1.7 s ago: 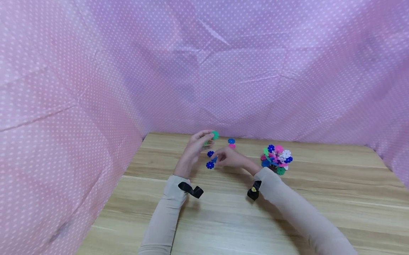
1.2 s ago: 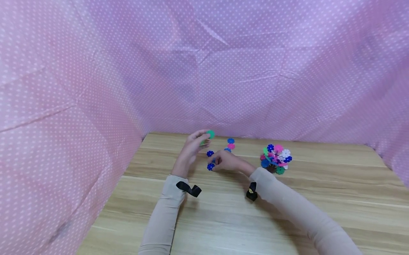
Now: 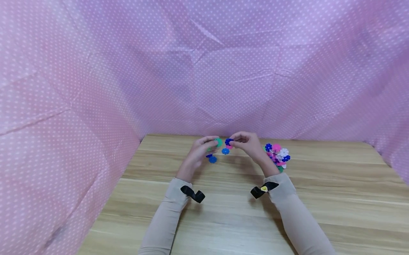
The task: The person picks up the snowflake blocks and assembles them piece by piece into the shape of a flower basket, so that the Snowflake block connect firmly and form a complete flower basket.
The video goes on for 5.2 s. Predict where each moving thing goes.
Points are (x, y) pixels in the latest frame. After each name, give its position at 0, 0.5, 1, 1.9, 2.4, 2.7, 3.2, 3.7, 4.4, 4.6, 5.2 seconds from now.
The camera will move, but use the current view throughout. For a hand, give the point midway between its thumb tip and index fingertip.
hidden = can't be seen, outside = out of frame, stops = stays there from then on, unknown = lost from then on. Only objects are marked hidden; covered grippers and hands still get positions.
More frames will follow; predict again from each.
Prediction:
green and yellow snowflake block chain: (217, 144) (217, 145) (218, 145) (215, 148) (209, 146) (202, 144) (202, 145) (203, 146) (205, 148) stops
dark blue snowflake block: (229, 142) (227, 141) (227, 141) (225, 139) (218, 137) (212, 133) (211, 134) (212, 135) (215, 138) (218, 139) (220, 138)
light blue snowflake block: (213, 159) (213, 159) (213, 159) (213, 159) (213, 159) (213, 159) (213, 159) (216, 159) (225, 142) (228, 138) (226, 137)
left hand: (217, 140) (218, 138) (219, 140) (221, 138) (215, 136) (207, 132) (207, 133) (208, 134) (213, 137) stops
right hand: (229, 142) (227, 141) (228, 141) (225, 140) (220, 143) (217, 153) (212, 160) (215, 161) (226, 140) (228, 135) (227, 135)

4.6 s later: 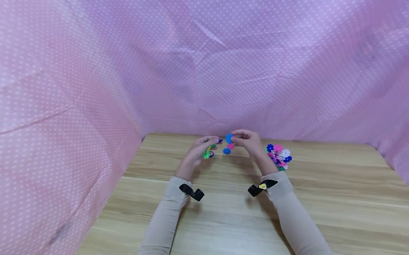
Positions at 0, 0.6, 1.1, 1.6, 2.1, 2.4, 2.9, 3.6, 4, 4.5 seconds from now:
green and yellow snowflake block chain: (209, 151) (210, 149) (211, 149) (211, 149) (210, 149) (211, 149) (211, 149) (208, 152) (201, 149) (201, 148)
light blue snowflake block: (229, 139) (228, 139) (229, 139) (229, 140) (227, 140) (227, 139) (227, 139) (221, 138) (211, 133) (211, 133)
left hand: (217, 139) (218, 139) (219, 139) (219, 140) (220, 140) (220, 139) (221, 140) (217, 138) (208, 133) (208, 133)
right hand: (230, 137) (229, 137) (230, 138) (229, 138) (227, 138) (229, 136) (228, 136) (225, 138) (218, 149) (209, 156)

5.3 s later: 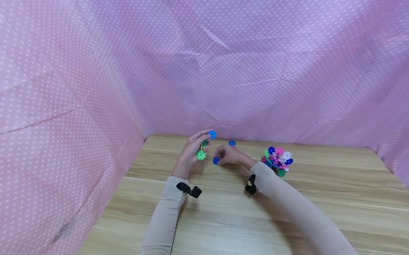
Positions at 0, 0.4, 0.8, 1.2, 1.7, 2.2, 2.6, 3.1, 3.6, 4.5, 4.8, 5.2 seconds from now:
green and yellow snowflake block chain: (203, 149) (206, 152) (209, 154) (211, 154) (211, 153) (211, 152) (212, 154) (214, 160) (207, 154) stops
dark blue snowflake block: hidden hidden hidden hidden hidden hidden (220, 146) (216, 146) (212, 145) (210, 144) (211, 145) hidden
light blue snowflake block: (212, 134) (216, 138) (220, 141) (222, 142) (223, 141) (224, 140) (225, 142) (223, 147) (216, 141) (215, 140) (216, 141) (216, 143)
dark blue snowflake block: (217, 161) (222, 158) (229, 143) (232, 143) (230, 142) (229, 140) (229, 140) (228, 144) (220, 137) (219, 138) (219, 139) (221, 141)
left hand: (210, 133) (214, 138) (217, 140) (219, 141) (220, 140) (221, 139) (221, 140) (224, 143) (216, 137) (214, 136) (215, 138) (217, 139)
right hand: (215, 162) (222, 157) (230, 142) (232, 141) (230, 142) (230, 141) (229, 142) (228, 144) (229, 147) (226, 153) (229, 158) (228, 151)

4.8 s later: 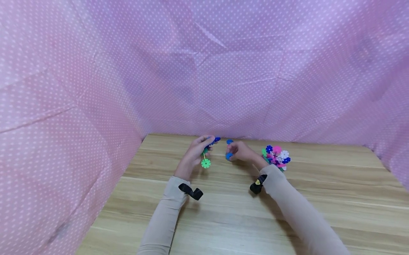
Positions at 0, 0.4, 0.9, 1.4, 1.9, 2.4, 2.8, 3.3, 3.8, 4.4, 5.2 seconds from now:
light blue snowflake block: (229, 156) (227, 153) (229, 141) (228, 141) (228, 142) (228, 142) (228, 143) (228, 142) stops
right hand: (227, 158) (226, 152) (228, 139) stops

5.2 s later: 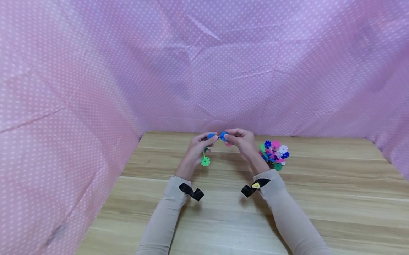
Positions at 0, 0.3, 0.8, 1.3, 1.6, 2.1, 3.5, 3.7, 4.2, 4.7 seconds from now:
light blue snowflake block: (211, 136) (212, 145) (203, 138) (195, 134) (196, 135) (197, 138) (209, 146) stops
dark blue snowflake block: (219, 137) hidden hidden hidden hidden hidden hidden hidden hidden (210, 144)
light blue snowflake block: (223, 136) (223, 137) (216, 134) (207, 129) (208, 131) (210, 133) (219, 137) stops
pink snowflake block: (228, 144) (228, 144) (228, 144) (228, 144) (228, 143) (230, 147) (227, 134) stops
left hand: (216, 136) (219, 137) (213, 136) (204, 130) (205, 131) (207, 134) (215, 137) stops
right hand: (225, 134) (224, 135) (224, 135) (224, 144) (225, 144) (228, 150) (226, 134) stops

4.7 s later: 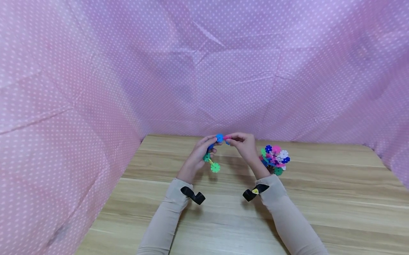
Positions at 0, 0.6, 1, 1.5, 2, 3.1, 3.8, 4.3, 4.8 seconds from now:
green and yellow snowflake block chain: (211, 161) (210, 163) (211, 163) (205, 159) (201, 158) (203, 161) (206, 161) stops
light blue snowflake block: (210, 149) (212, 150) (213, 149) (203, 145) (199, 143) (202, 147) (205, 147) (207, 146) (209, 147)
dark blue snowflake block: (212, 146) (214, 146) (214, 146) (205, 141) (201, 140) (204, 143) (207, 144) (208, 142) (210, 144)
light blue snowflake block: (219, 138) (222, 138) (222, 137) (211, 133) (207, 132) (210, 136) (214, 137) stops
pink snowflake block: (227, 137) (228, 137) (228, 137) (217, 133) (212, 132) (217, 138) (220, 138) stops
light blue snowflake block: (228, 142) (228, 142) (228, 142) (228, 142) (228, 142) (232, 151) (233, 140) (230, 137) (228, 137)
left hand: (217, 139) (219, 140) (220, 138) (210, 133) (205, 131) (209, 135) (213, 136) (215, 135) (217, 137)
right hand: (225, 139) (226, 138) (226, 139) (226, 136) (228, 143) (231, 153) (233, 138) (231, 136) (230, 136)

